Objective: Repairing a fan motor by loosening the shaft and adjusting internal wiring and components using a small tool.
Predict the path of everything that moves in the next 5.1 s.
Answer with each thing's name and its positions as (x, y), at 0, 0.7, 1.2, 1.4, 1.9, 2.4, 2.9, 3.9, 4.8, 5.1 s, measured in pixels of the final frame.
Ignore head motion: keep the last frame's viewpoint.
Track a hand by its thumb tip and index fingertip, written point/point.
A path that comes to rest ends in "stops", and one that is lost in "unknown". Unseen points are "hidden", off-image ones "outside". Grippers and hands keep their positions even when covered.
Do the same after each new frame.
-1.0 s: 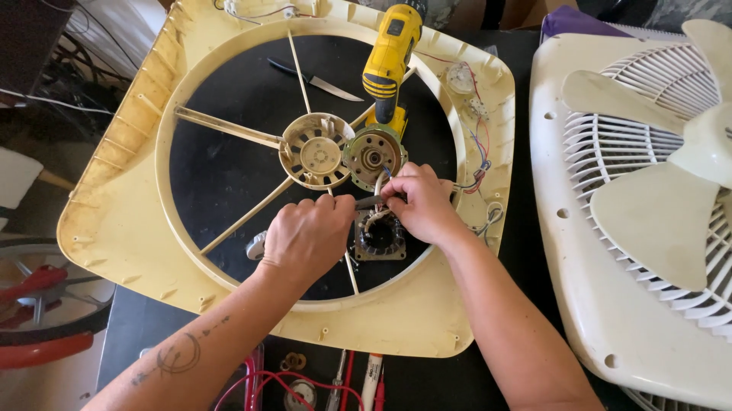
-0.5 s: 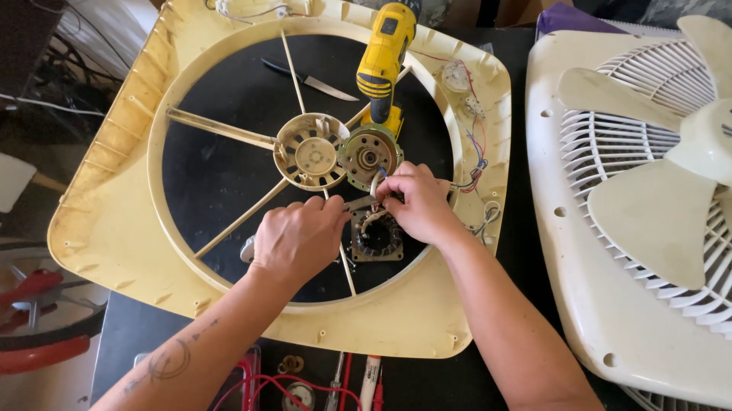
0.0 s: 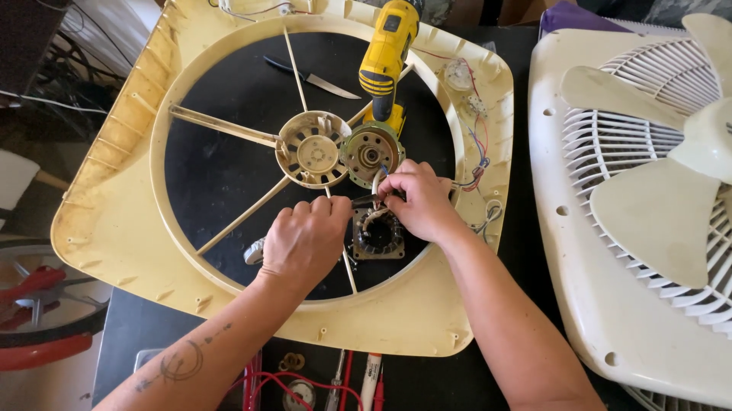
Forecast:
silver utility knife: (318, 221) (318, 224) (317, 230) (307, 228) (313, 225) (315, 225) (315, 225) (356, 198) stops
left hand: (330, 216)/(330, 212) (348, 217)/(336, 219) (342, 225)/(328, 228) (330, 221)/(318, 226) (338, 219)/(322, 224) (341, 219)/(327, 223) (341, 221)/(325, 222) (368, 204)/(360, 208) (367, 207)/(366, 204) (367, 207)/(366, 203)

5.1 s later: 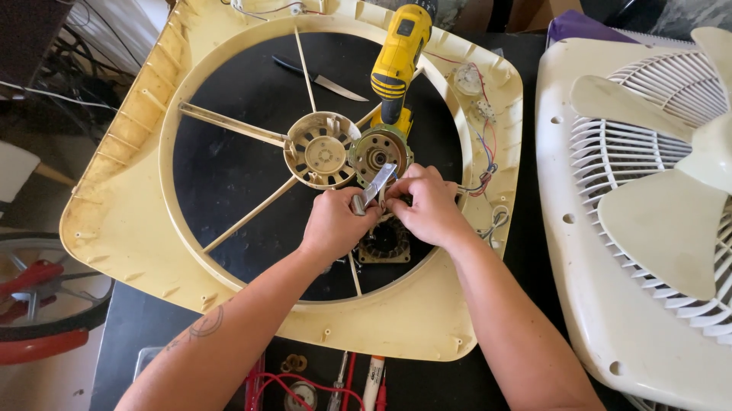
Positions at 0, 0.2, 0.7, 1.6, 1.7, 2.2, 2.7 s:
silver utility knife: (359, 203) (360, 204) (359, 203) (231, 253) (181, 305) outside outside
left hand: (373, 210)/(372, 206) (375, 211)/(372, 206) (375, 212)/(373, 206) (278, 260)/(257, 256) (235, 311)/(214, 304) outside outside
right hand: (383, 205)/(390, 206) (386, 206)/(390, 205) (383, 203)/(388, 204) (386, 206)/(386, 202) (393, 202)/(389, 195) (349, 408)/(367, 395) outside

